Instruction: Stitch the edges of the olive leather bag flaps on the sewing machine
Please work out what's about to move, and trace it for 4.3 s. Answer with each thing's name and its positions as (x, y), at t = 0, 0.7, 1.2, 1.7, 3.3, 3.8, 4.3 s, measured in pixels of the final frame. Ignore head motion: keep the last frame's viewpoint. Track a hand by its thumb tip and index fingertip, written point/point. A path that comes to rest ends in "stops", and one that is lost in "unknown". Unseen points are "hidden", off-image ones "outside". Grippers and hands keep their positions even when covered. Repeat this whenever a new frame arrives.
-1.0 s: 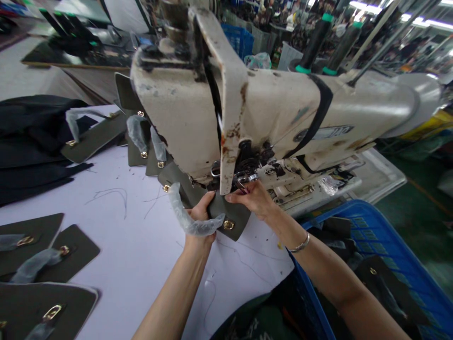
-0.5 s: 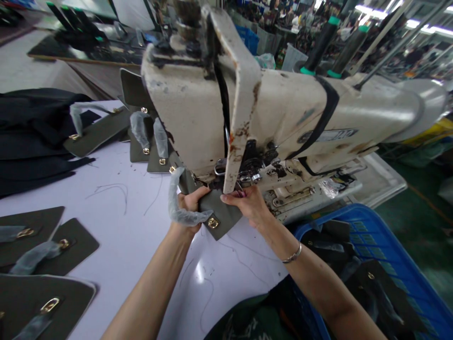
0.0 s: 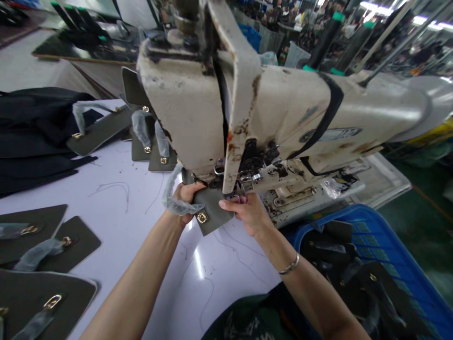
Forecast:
olive leather flap with wrapped handle: (204, 198) (202, 196) (200, 195) (192, 189) (182, 177) (185, 181) (184, 183)
pink thread snips: (239, 197) (246, 204) (243, 202) (238, 196) (222, 201) stops
left hand: (210, 184)/(209, 178) (211, 182)/(209, 175) (210, 185)/(209, 174) (203, 159)/(202, 160) (198, 156)/(198, 153) (198, 168)/(202, 161) (198, 176)/(204, 169)
right hand: (216, 205)/(235, 206) (232, 199)/(230, 218) (220, 207)/(223, 219) (216, 196)/(219, 206) (209, 190)/(202, 204) (207, 190)/(202, 215) (209, 191)/(203, 211)

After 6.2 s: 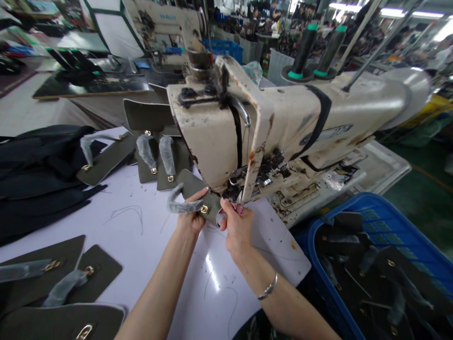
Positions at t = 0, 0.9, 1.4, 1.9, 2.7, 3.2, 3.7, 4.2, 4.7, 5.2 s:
olive leather flap with wrapped handle: (199, 194) (191, 202) (188, 225) (186, 231) (188, 234) (186, 236) (186, 233) (186, 233) (187, 241) (185, 238)
pink thread snips: (238, 208) (240, 206) (246, 204) (247, 207) (245, 205) (243, 205) (245, 206) (247, 204) stops
left hand: (208, 191)/(208, 186) (202, 196)/(199, 191) (205, 213)/(198, 211) (207, 216)/(200, 216) (258, 281)/(275, 280) unknown
right hand: (223, 199)/(226, 213) (223, 201)/(231, 215) (229, 207)/(234, 214) (232, 208)/(247, 218) (231, 208)/(244, 216) (230, 210)/(244, 217) (231, 210)/(246, 218) (231, 209)/(243, 216) (230, 208)/(233, 210) (231, 207)/(232, 207)

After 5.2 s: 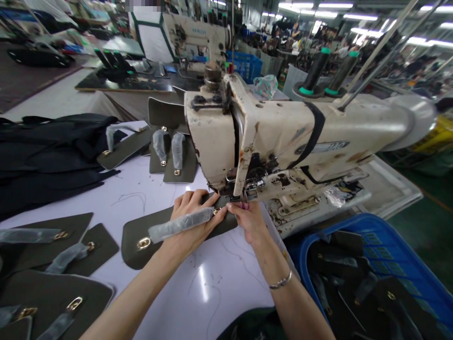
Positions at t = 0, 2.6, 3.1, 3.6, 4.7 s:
olive leather flap with wrapped handle: (180, 228) (182, 209) (183, 233) (213, 252) (234, 237)
pink thread snips: (243, 204) (233, 207) (234, 207) hidden (248, 204)
left hand: (223, 208)/(219, 197) (220, 199)/(214, 202) (219, 196)/(214, 210) (222, 199)/(221, 200) (223, 195)/(218, 193)
right hand: (226, 205)/(228, 206) (221, 197)/(216, 211) (221, 197)/(217, 210) unknown

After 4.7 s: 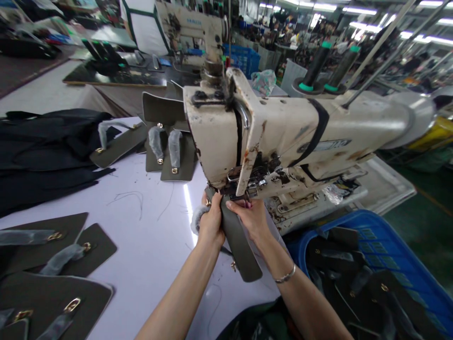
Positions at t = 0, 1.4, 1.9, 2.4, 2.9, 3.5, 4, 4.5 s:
olive leather flap with wrapped handle: (235, 236) (214, 234) (188, 191) (203, 189) stops
olive leather flap with wrapped handle: (74, 255) (74, 255) (74, 255) (70, 262) (172, 221) (186, 211) (192, 188) (192, 178)
pink thread snips: (248, 202) hidden hidden (287, 220) (207, 248) (242, 226) (241, 211) (237, 206)
left hand: (223, 194)/(217, 191) (213, 193)/(199, 186) (213, 177)/(214, 177) (95, 247)/(70, 258) (107, 221)/(133, 219) (183, 215)/(180, 208) (196, 187)/(192, 183) (197, 176)/(195, 173)

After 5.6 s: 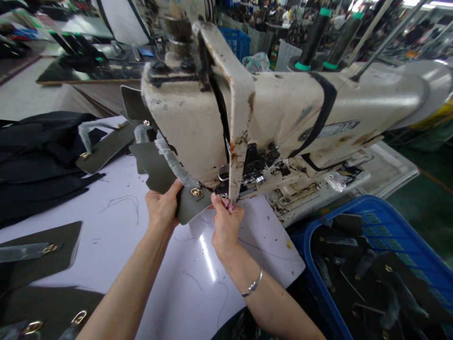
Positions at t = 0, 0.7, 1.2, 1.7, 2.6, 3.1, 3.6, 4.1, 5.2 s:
olive leather flap with wrapped handle: (199, 188) (199, 188) (199, 188) (199, 188) (167, 197) (165, 199) (128, 78) (134, 99) (134, 99)
olive leather flap with wrapped handle: (173, 178) (148, 213) (147, 244) (180, 231) (195, 227) (195, 227) (195, 227) (195, 227) (198, 225)
pink thread snips: (229, 204) (235, 204) (241, 210) (242, 205) (202, 215) (199, 202) (210, 220) (253, 210) (254, 205)
left hand: (184, 177)/(179, 174) (185, 213)/(170, 206) (199, 227)/(191, 226) (227, 239)/(234, 256) (177, 185)/(184, 176) (171, 190)/(181, 181) (165, 129)/(170, 104) (242, 239)/(247, 239) (227, 223)/(231, 225)
right hand: (214, 195)/(217, 210) (219, 198)/(224, 209) (226, 206)/(236, 220) (227, 198)/(240, 216) (206, 197)/(186, 204) (203, 189)/(191, 195) (204, 220)/(193, 230) (242, 207)/(241, 218) (229, 213)/(232, 200)

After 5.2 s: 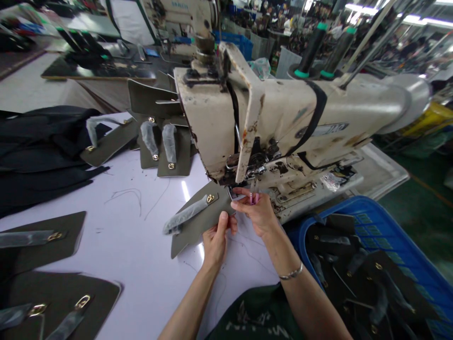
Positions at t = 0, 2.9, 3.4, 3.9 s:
olive leather flap with wrapped handle: (200, 216) (180, 204) (174, 208) (172, 225)
pink thread snips: (253, 197) (239, 198) (233, 199) (233, 199)
right hand: (230, 204)/(233, 193) (223, 192)/(222, 201) (220, 189)/(219, 201) (220, 189)/(218, 200)

